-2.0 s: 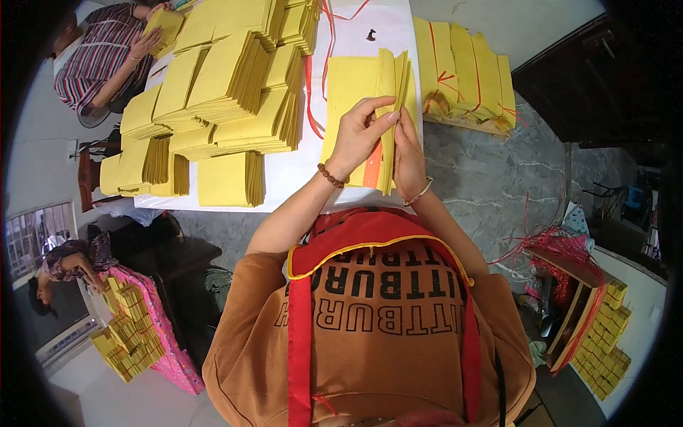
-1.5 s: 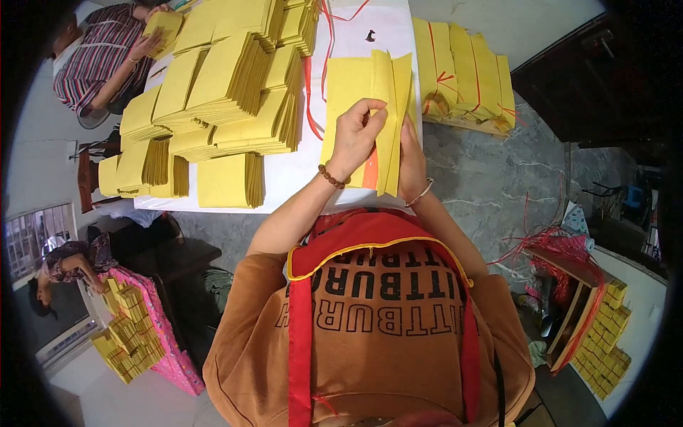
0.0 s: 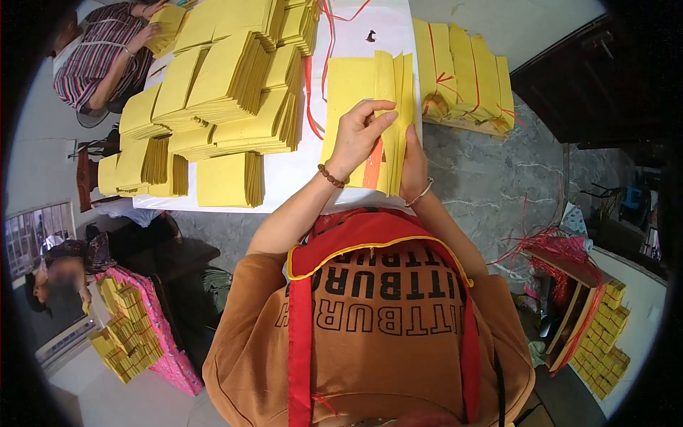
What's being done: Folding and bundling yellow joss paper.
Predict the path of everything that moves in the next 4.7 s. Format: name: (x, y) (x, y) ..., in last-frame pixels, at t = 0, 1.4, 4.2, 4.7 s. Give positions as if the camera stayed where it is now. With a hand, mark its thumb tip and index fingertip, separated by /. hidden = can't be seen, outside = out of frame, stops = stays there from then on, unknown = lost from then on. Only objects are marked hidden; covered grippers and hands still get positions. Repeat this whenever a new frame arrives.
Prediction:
yellow joss paper sheets: (369, 109) (370, 118) (376, 122) (375, 124)
left hand: (393, 116)/(392, 111) (381, 106)/(373, 82) (346, 130)/(343, 128) (346, 126)/(343, 124)
right hand: (413, 125)/(388, 118) (397, 124)/(386, 106) (409, 142)/(409, 133) (409, 139)/(417, 124)

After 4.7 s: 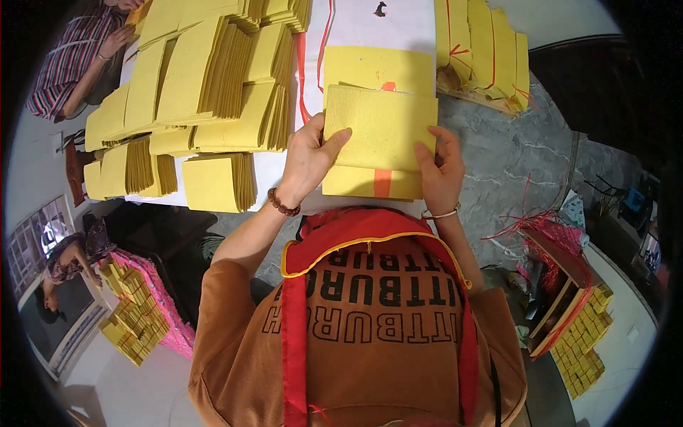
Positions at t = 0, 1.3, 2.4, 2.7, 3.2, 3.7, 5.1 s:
yellow joss paper sheets: (380, 128) (379, 127) (344, 160) (197, 201) (215, 182) (207, 186) (207, 186)
left hand: (346, 131)/(343, 125) (390, 162)/(398, 114) (342, 171)/(352, 151) (207, 206)/(207, 189) (221, 199)/(229, 179) (222, 212)/(220, 179) (362, 172)/(355, 164)
right hand: (418, 147)/(430, 130) (385, 193)/(394, 163) (485, 175)/(472, 140) (465, 166)/(448, 137) (458, 169)/(440, 147) (447, 165)/(435, 146) (437, 162)/(421, 156)

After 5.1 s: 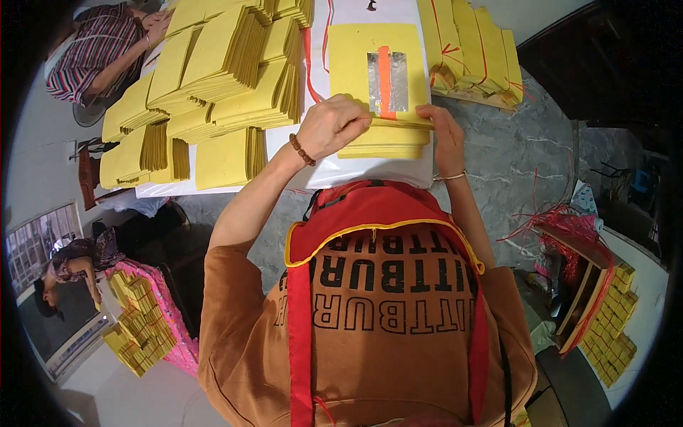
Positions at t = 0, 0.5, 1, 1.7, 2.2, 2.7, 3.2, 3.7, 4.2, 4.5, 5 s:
yellow joss paper sheets: (378, 79) (378, 77) (379, 77) (380, 75) (379, 107) (378, 100) (377, 101) (377, 95) (375, 94) (377, 92) (348, 103)
left hand: (368, 123)/(361, 119) (364, 121)/(360, 119) (363, 106)/(361, 109) (340, 115)/(356, 92) (341, 141)/(346, 129) (342, 102)/(340, 102) (343, 102)/(338, 103) (394, 118)/(394, 86) (389, 128)/(394, 92) (382, 132)/(394, 102) (348, 121)/(358, 89)
right hand: (436, 114)/(421, 113) (439, 112)/(421, 113) (416, 114)/(420, 107) (422, 114)/(421, 106) (415, 147)/(411, 133) (412, 110)/(417, 93) (410, 110)/(412, 97) (409, 107)/(413, 94) (387, 156)/(395, 122) (392, 147)/(400, 110) (464, 110)/(457, 93)

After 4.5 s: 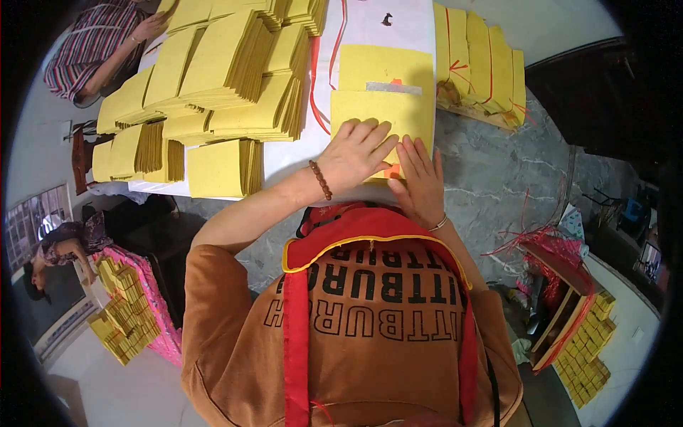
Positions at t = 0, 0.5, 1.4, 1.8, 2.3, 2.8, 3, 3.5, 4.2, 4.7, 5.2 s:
yellow joss paper sheets: (382, 124) (355, 143) (228, 166) (215, 168) stops
yellow joss paper sheets: hidden (381, 113) (381, 113) (381, 113) (383, 112) (384, 111) (384, 111) (387, 104) (389, 131) (388, 128) (383, 122)
left hand: (382, 163)/(397, 135) (350, 157)/(365, 129) (232, 190)/(236, 165) (234, 202)/(231, 163) (364, 175)/(374, 151) (364, 170)/(368, 151) (365, 165)/(371, 151) (362, 150)/(362, 131) (339, 142)/(355, 129) (347, 138)/(342, 134) (347, 126)/(332, 138)
right hand: (390, 178)/(403, 142) (467, 150)/(462, 128) (463, 143)/(451, 133) (430, 149)/(430, 134) (422, 154)/(421, 143) (423, 151)/(420, 142) (423, 149)/(420, 142) (423, 144)/(423, 134) (438, 157)/(440, 144) (414, 163)/(414, 147) (417, 139)/(424, 122)

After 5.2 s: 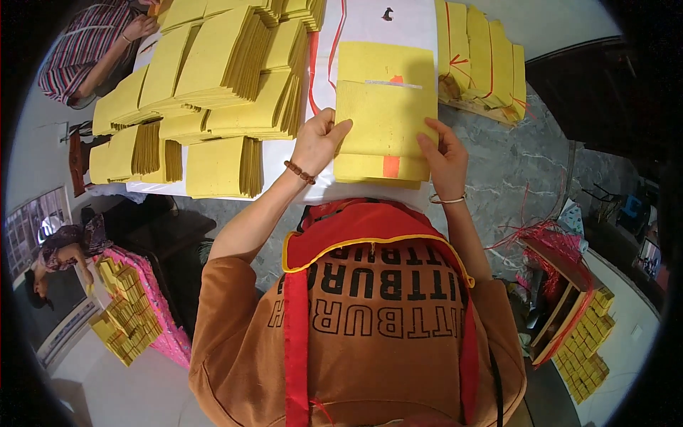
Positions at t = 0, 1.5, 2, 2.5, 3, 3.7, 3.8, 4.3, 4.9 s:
yellow joss paper sheets: (385, 120) (388, 120) (385, 118) (209, 165) (225, 164) (211, 170) stops
left hand: (348, 124)/(333, 136) (397, 144)/(402, 116) (388, 138)/(401, 109) (202, 182)/(207, 159) (225, 187)/(231, 160) (362, 170)/(369, 146) (365, 171)/(372, 147) (365, 172)/(374, 145) (372, 151)/(375, 138)
right hand: (420, 137)/(427, 120) (390, 173)/(408, 140) (456, 152)/(453, 126) (460, 142)/(449, 121) (449, 140)/(438, 129) (435, 148)/(427, 139) (435, 148)/(425, 141) (432, 153)/(429, 144) (443, 148)/(431, 142)

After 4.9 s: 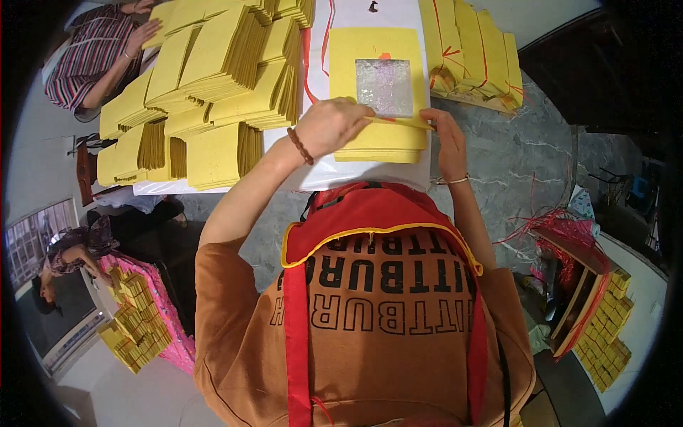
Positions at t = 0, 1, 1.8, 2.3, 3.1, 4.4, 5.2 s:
yellow joss paper sheets: (377, 81) (376, 86) (376, 82) (378, 83) (382, 121) (379, 101) (379, 102)
left hand: (367, 125)/(369, 113) (358, 144)/(375, 134) (364, 124)/(368, 116) (359, 134)/(373, 117) (339, 146)/(349, 134) (348, 98)/(341, 94) (387, 117)/(390, 87)
right hand: (436, 119)/(425, 115) (430, 122)/(420, 116) (431, 120)/(420, 110) (401, 124)/(407, 105) (411, 153)/(405, 141) (413, 109)/(419, 95) (386, 153)/(393, 120)

